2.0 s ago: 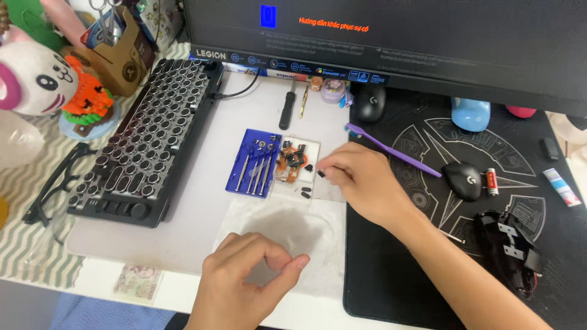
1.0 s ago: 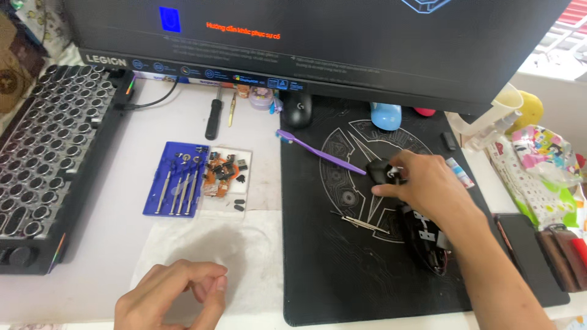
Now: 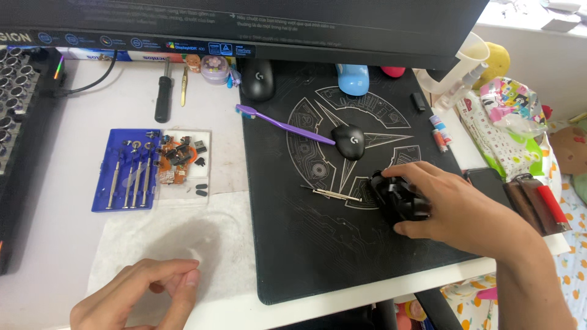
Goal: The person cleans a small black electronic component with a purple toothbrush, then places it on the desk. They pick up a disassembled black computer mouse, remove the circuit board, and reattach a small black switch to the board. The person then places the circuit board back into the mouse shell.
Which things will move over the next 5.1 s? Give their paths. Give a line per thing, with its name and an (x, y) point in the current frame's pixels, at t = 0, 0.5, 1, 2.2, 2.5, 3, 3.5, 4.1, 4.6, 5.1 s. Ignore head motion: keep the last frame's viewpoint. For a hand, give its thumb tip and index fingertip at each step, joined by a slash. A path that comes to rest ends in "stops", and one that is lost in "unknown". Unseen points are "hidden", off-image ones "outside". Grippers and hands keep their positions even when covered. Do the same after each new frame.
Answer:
black mouse bottom shell: (390, 204) (390, 204) (390, 204) (253, 261) (209, 250) (178, 251) (174, 249) (174, 252) (169, 250) (171, 255)
black mouse inner frame with wires: (405, 198) (423, 173) (407, 148) (390, 158) stops
small black plastic button piece: (179, 156) (179, 156) (179, 156) (179, 156) (179, 156) (179, 156) (179, 156) (181, 169) (273, 159) (264, 162)
left hand: (190, 271)/(199, 270) (186, 268)/(194, 270) (185, 271)/(195, 269) (233, 264)/(247, 228) (179, 256)/(203, 227) (139, 248)/(174, 221) (140, 252)/(164, 230) (141, 253)/(164, 230) (131, 255)/(160, 227) (137, 260)/(166, 229)
right hand: (399, 229)/(383, 181) (422, 199)/(411, 148) (396, 164)/(392, 125) (297, 259)/(295, 246) (248, 237)/(245, 234) (186, 169)/(165, 165) (228, 159)/(219, 160) (177, 184)/(168, 165) (267, 172)/(266, 157) (168, 189)/(167, 175)

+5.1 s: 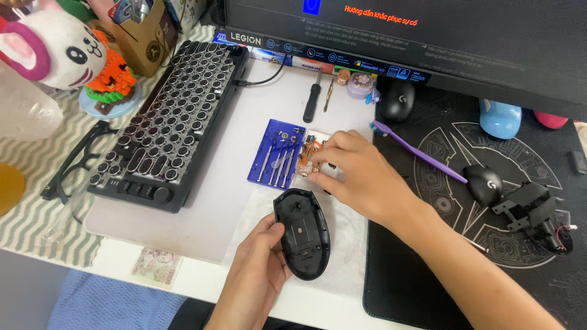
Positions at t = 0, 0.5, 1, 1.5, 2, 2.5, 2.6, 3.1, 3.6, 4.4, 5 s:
black mouse bottom shell: (302, 234) (300, 231) (317, 235) (317, 238) (313, 239) (300, 241) (300, 241) (298, 241) (307, 244) (325, 261) (323, 261)
orange circuit board: (309, 158) (309, 158) (309, 158) (309, 158) (309, 158) (309, 158) (309, 158) (314, 154) (344, 169) (324, 257) (321, 258)
clear plastic sensor lens: hidden (310, 167) (344, 228) (317, 241) (312, 239) (297, 235) (296, 236) (295, 237) (305, 245) hidden hidden
left hand: (280, 229)/(300, 211) (278, 226)/(297, 212) (294, 231)/(309, 206) (309, 251)/(312, 222) (309, 245)/(310, 224) (300, 238)/(297, 222) (301, 238)/(298, 220) (298, 236)/(296, 220) (298, 236)/(308, 214) (323, 262)/(327, 224) (320, 259)/(326, 225)
right hand: (311, 178)/(311, 166) (312, 175)/(315, 167) (352, 238)/(352, 228) (321, 252)/(329, 241) (319, 251)/(326, 244) (333, 183)/(338, 148) (314, 183)/(320, 141) (304, 180)/(308, 131) (340, 203)/(346, 136) (336, 295)/(318, 228) (331, 293)/(324, 231)

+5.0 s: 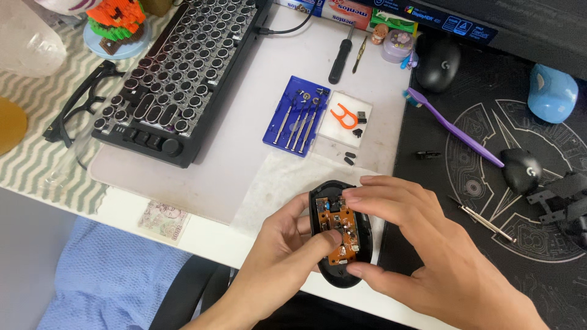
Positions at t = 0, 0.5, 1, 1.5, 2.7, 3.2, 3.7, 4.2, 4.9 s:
black mouse bottom shell: (340, 235) (337, 238) (338, 247) (344, 241) (332, 223) (322, 217) stops
orange circuit board: (338, 231) (334, 231) (340, 240) (343, 233) (405, 211) (366, 241) (350, 224) (338, 217) (323, 218)
left hand: (339, 232)/(347, 198) (339, 236)/(347, 210) (339, 246)/(359, 210) (346, 235)/(350, 189) (315, 206)/(320, 172) (365, 289)/(355, 184) (353, 263)/(346, 186) (343, 252)/(333, 177) (318, 265)/(318, 178)
right hand: (348, 269)/(350, 203) (343, 266)/(343, 211) (368, 253)/(379, 205) (368, 223)/(359, 202) (430, 198)/(426, 189) (381, 225)/(380, 212) (435, 222)/(428, 204) outside outside

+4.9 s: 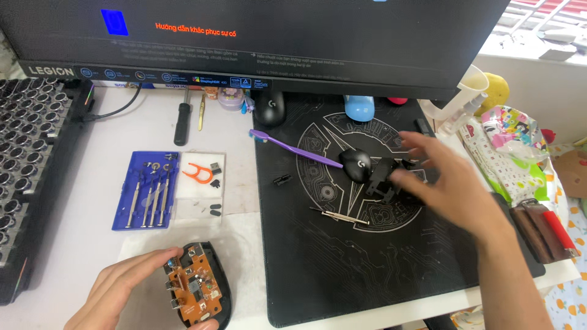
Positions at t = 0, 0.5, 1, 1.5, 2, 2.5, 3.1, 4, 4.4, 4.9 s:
orange circuit board: (194, 286) (189, 289) (194, 305) (166, 322) outside outside outside outside outside outside
black scroll wheel: hidden hidden (237, 269) (210, 267) (242, 263) (181, 284) (165, 292) (168, 287) (166, 293) (172, 284)
left hand: outside/(178, 247) (212, 321)/(173, 253) outside/(174, 268) outside/(156, 274) outside/(151, 302) outside/(122, 284) outside/(131, 285) outside/(126, 288) outside/(147, 279) outside/(138, 277)
right hand: (397, 177)/(400, 136) (412, 142)/(412, 136) (251, 276)/(236, 271) (219, 284)/(210, 251) (260, 282)/(250, 247) (181, 298)/(169, 274) (164, 303)/(167, 280) (171, 303)/(172, 281) (164, 306)/(164, 278) (176, 296)/(174, 271)

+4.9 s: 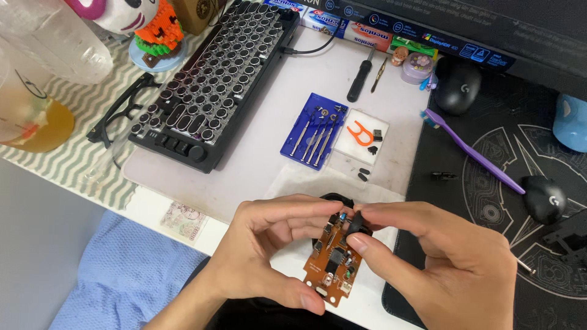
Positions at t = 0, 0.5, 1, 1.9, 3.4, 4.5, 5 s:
orange circuit board: (336, 259) (339, 258) (341, 258) (345, 260) (350, 250) stops
left hand: (314, 310)/(339, 204) (320, 310)/(340, 204) (324, 313)/(342, 206) (333, 313)/(344, 216) (344, 299)/(345, 207) (344, 302)/(342, 209) (345, 304)/(344, 208)
right hand: (354, 237)/(364, 215) (355, 232)/(369, 211) (355, 235)/(360, 214) (353, 241)/(356, 220) (362, 231)/(365, 197) (371, 281)/(364, 212) (355, 276)/(355, 203)

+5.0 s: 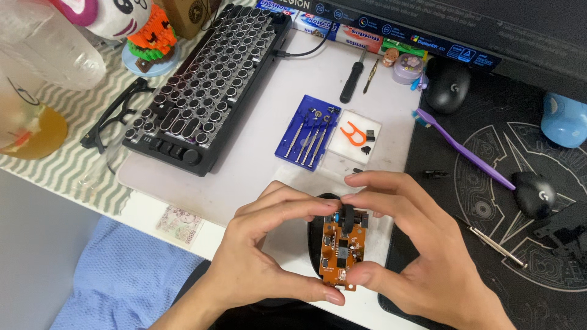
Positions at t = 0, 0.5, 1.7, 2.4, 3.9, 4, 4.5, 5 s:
black mouse bottom shell: (321, 237) (321, 237) (321, 237) (321, 237) (333, 243) stops
orange circuit board: (343, 250) (343, 250) (342, 249) (337, 247) (330, 237) stops
black scroll wheel: (348, 218) (347, 222) (348, 220) (343, 216) (330, 213) stops
left hand: (337, 301)/(335, 207) (338, 302)/(335, 208) (338, 300)/(334, 207) (334, 299)/(331, 206) (338, 264)/(333, 195) (333, 260)/(330, 194) (329, 262)/(334, 187) (330, 263)/(338, 187)
right hand: (346, 274)/(345, 202) (357, 300)/(347, 206) (376, 309)/(348, 210) (367, 278)/(344, 196) (391, 187)/(392, 166) (391, 186)/(391, 167) (377, 192)/(368, 187) (351, 241)/(344, 239)

